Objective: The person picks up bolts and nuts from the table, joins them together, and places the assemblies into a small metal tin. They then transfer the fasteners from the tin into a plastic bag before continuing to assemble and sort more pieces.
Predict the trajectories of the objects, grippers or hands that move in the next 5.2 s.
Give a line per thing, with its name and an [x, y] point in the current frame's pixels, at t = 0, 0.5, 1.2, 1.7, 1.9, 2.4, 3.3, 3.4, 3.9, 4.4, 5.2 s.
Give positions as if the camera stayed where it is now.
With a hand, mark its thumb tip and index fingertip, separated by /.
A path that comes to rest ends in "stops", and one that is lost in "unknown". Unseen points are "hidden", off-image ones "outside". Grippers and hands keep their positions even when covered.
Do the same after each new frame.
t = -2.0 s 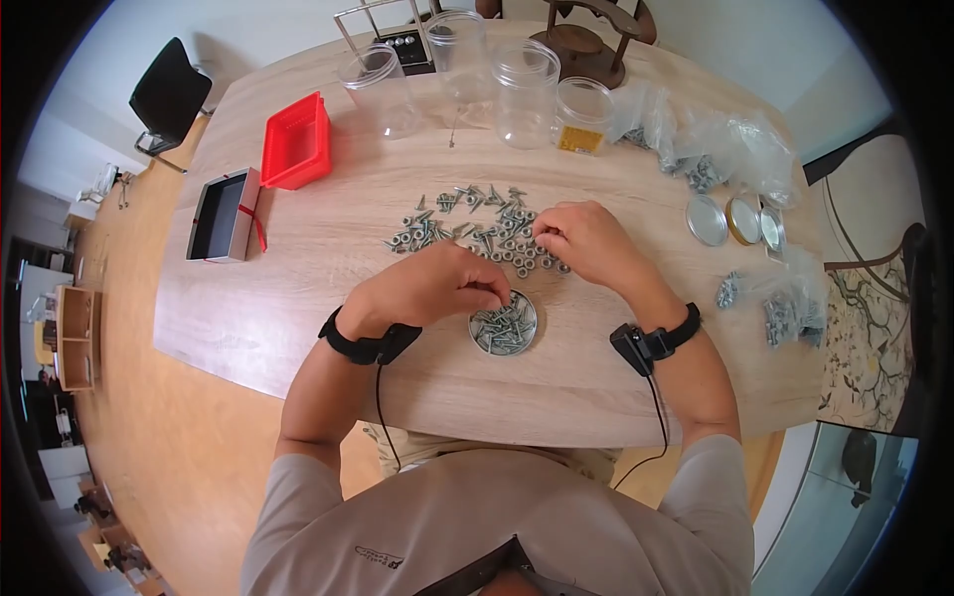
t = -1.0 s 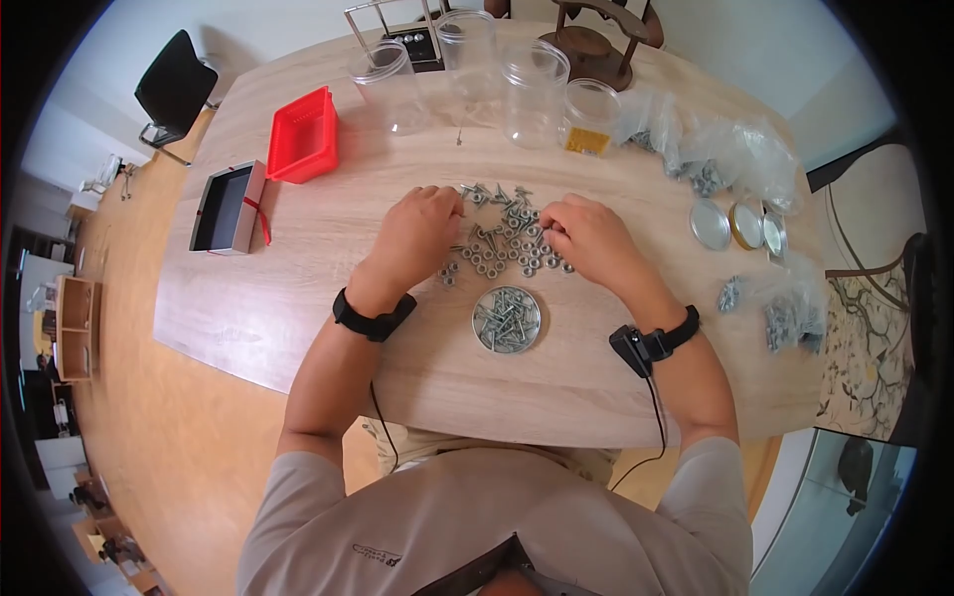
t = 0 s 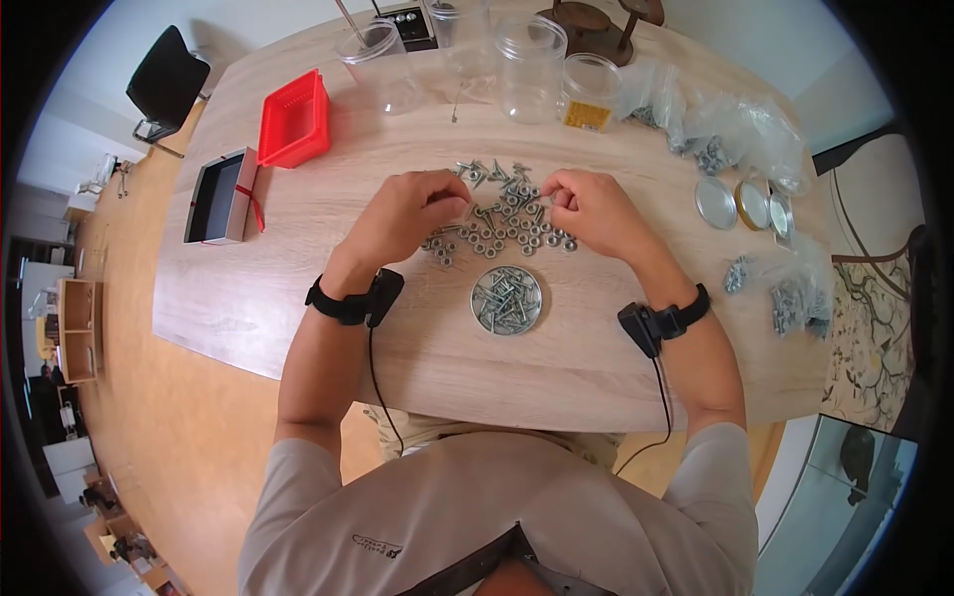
left hand: [459, 207]/[461, 201] [462, 208]/[472, 190] [466, 215]/[463, 204] [489, 266]/[486, 255] [479, 222]/[474, 216] [448, 177]/[440, 175] [449, 224]/[447, 219] [450, 224]/[447, 223] [411, 178]/[409, 174] [395, 174]/[395, 166] [238, 195]/[240, 189]
right hand: [554, 214]/[549, 201] [524, 275]/[521, 269] [527, 221]/[520, 210] [517, 227]/[520, 215] [517, 225]/[519, 219] [517, 289]/[514, 276] [590, 231]/[588, 232] [588, 229]/[588, 232] [587, 227]/[588, 231] [592, 227]/[590, 230] [595, 225]/[592, 228]

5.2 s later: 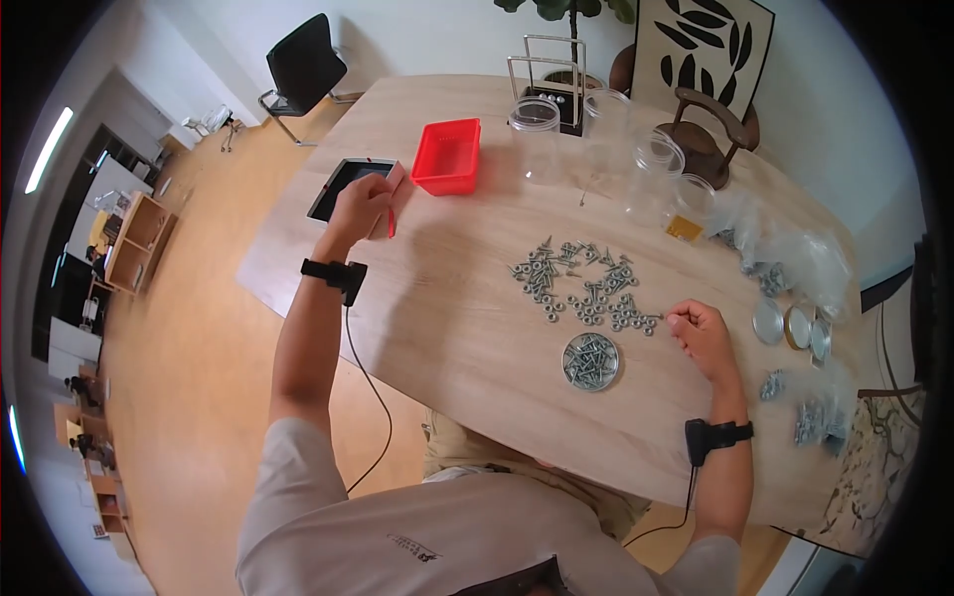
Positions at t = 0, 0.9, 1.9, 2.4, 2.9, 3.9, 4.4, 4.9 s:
small clear plastic bag of fasteners: [775, 384] [775, 384] [775, 384] [775, 384] [782, 384] [712, 385] [667, 384] [678, 374]
left hand: [388, 198]/[390, 193] [523, 265]/[523, 260] [510, 253]/[525, 239] [518, 252]/[524, 241] [522, 256]/[525, 243] [661, 405]/[677, 400] [610, 355]/[621, 339] [560, 367]/[568, 359]
right hand: [671, 318]/[668, 320] [670, 317]/[667, 319] [670, 318]/[668, 320] [666, 318]/[663, 321] [818, 380]/[825, 373] [706, 400]/[712, 363] [698, 407]/[702, 398] [681, 392]/[683, 387]

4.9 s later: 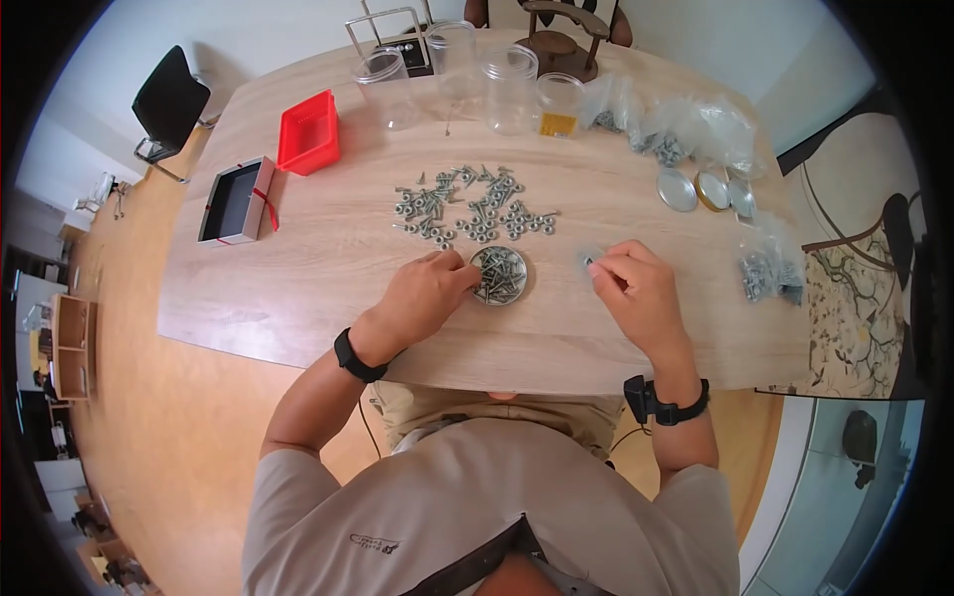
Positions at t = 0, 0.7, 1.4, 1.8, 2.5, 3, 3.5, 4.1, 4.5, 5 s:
shallow round metal tin: [498, 276] [528, 300] [559, 295] [557, 294] [520, 262] [523, 258] [526, 261] [538, 250] [548, 249] [569, 239]
small clear plastic bag of fasteners: [593, 262] [592, 261] [598, 264] [602, 266] [582, 260] [583, 260] [583, 260] [560, 268] [543, 273] [574, 258]
left hand: [467, 292]/[472, 280] [488, 323]/[498, 311] [525, 314]/[535, 305] [540, 270]/[535, 266] [530, 241]/[502, 254] [534, 241]/[506, 248] [542, 237]/[517, 251] [549, 236]/[527, 245] [562, 229]/[543, 236] [580, 218]/[571, 233]
right hand: [598, 274]/[598, 269] [566, 289]/[568, 266] [583, 299]/[584, 285] [586, 298]/[589, 283] [548, 284]/[552, 280] [553, 275]/[557, 274] [547, 279]/[549, 280] [562, 269]/[562, 271] [575, 261]/[573, 265] [598, 249]/[592, 257]

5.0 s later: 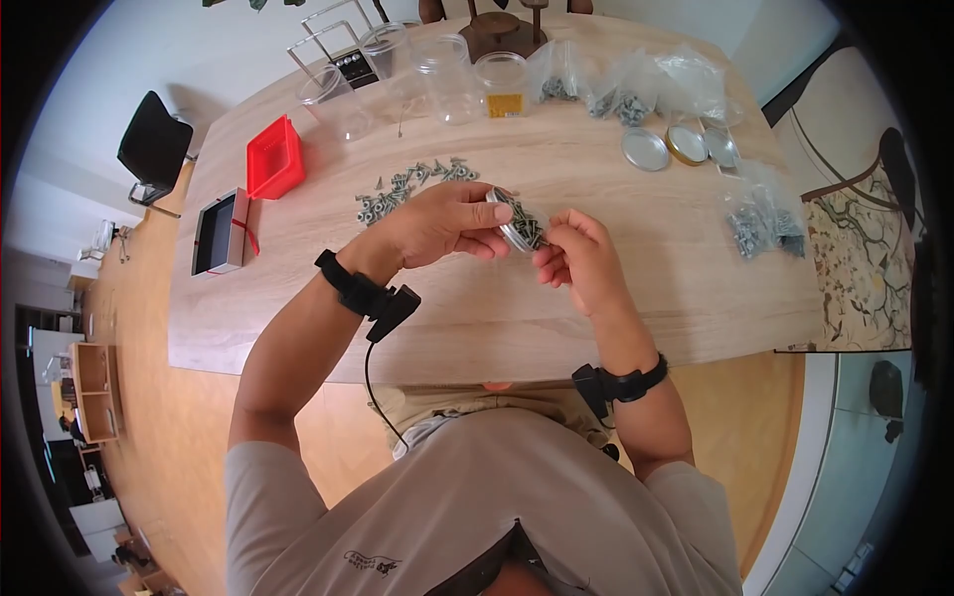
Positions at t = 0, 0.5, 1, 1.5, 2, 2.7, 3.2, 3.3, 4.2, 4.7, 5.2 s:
shallow round metal tin: [514, 221] [513, 220] [522, 208] [490, 198] [507, 271] [500, 283] [500, 283] [500, 283] [500, 283] [500, 282] [460, 260]
small clear plastic bag of fasteners: [531, 238] [531, 232] [536, 225] [567, 240] [701, 209] [688, 196] stops
left hand: [513, 196]/[517, 214] [518, 204]/[507, 214] [541, 239]/[521, 171] [505, 212]/[492, 155] [499, 308]/[498, 256] [414, 214]/[422, 203] [414, 210]/[415, 202] [412, 207]/[413, 199] [414, 212]/[420, 206] [415, 209]/[414, 206] [434, 225]/[442, 213]
right hand: [550, 226]/[546, 235] [548, 230]/[544, 236] [551, 225]/[546, 240] [590, 210]/[588, 225] [710, 179]/[706, 187] [499, 206]/[481, 195] [496, 193]/[485, 180] [499, 195]/[489, 182] [506, 215]/[497, 210] [507, 256]/[508, 246] [471, 198]/[462, 190]

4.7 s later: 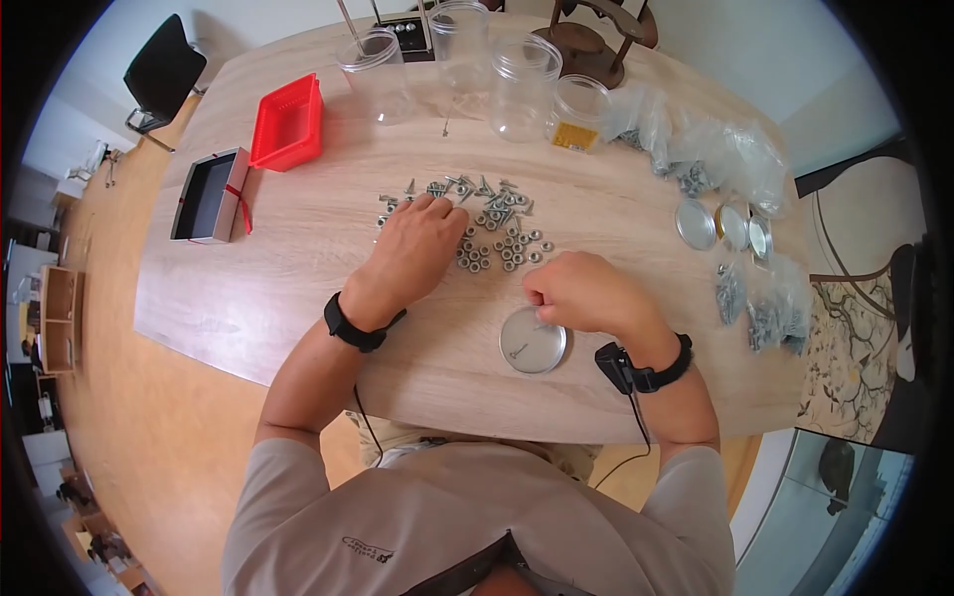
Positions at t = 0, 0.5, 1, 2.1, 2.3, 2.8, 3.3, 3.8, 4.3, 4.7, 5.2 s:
shallow round metal tin: [532, 340] [495, 306] stops
left hand: [453, 234]/[453, 230] [480, 268]/[492, 255] [463, 205]/[483, 179] [449, 209]/[455, 202] [450, 207]/[455, 205] [460, 217]/[459, 213] [471, 235]/[464, 233] [470, 210]/[483, 192] [469, 208]/[463, 205] [460, 210]/[462, 197] [488, 266]/[499, 261]
right hand: [543, 312]/[547, 301] [522, 240]/[513, 227] [532, 234]/[532, 227] [535, 252]/[531, 247] [514, 280]/[506, 272] [533, 228]/[532, 223] [533, 236]/[538, 230] [532, 238]/[528, 232] [533, 245]/[536, 243] [510, 289]/[505, 281] [530, 236]/[525, 230]

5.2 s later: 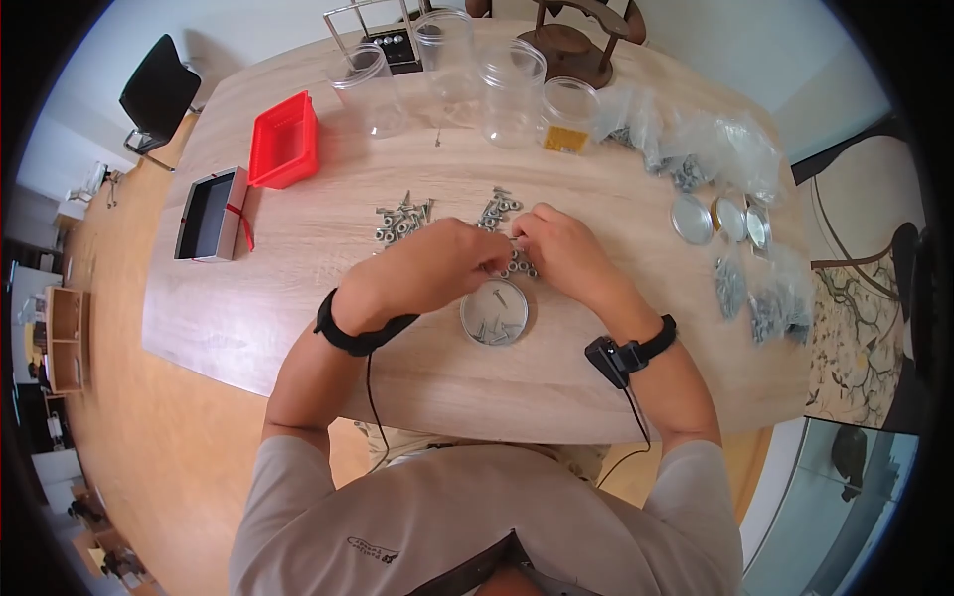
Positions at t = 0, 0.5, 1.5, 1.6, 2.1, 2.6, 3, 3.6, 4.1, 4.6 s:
shallow round metal tin: [493, 313] [493, 313] [493, 313] [493, 313] [493, 313] [494, 306] [497, 299] [481, 297] [483, 305] [483, 305]
pile of silver bolts and nuts: [462, 221] [462, 221] [462, 221] [462, 221] [462, 221] [462, 221] [462, 221] [462, 221] [445, 244] [456, 251]
left hand: [484, 273]/[494, 268] [453, 249]/[462, 233] [431, 211]/[422, 213] [445, 219]/[439, 217] [442, 253]/[448, 240] [425, 245]/[431, 233] [418, 246]/[419, 245] [449, 280]/[444, 275] [419, 236]/[423, 184] [451, 269]/[458, 223]
right hand: [525, 241]/[521, 235] [517, 286]/[512, 282] [517, 243]/[511, 233] [518, 242]/[513, 234] [511, 314]/[509, 306] [505, 273]/[511, 270] [511, 275]/[518, 270] [494, 271]/[499, 267] [475, 234]/[477, 190] [473, 277]/[477, 224]

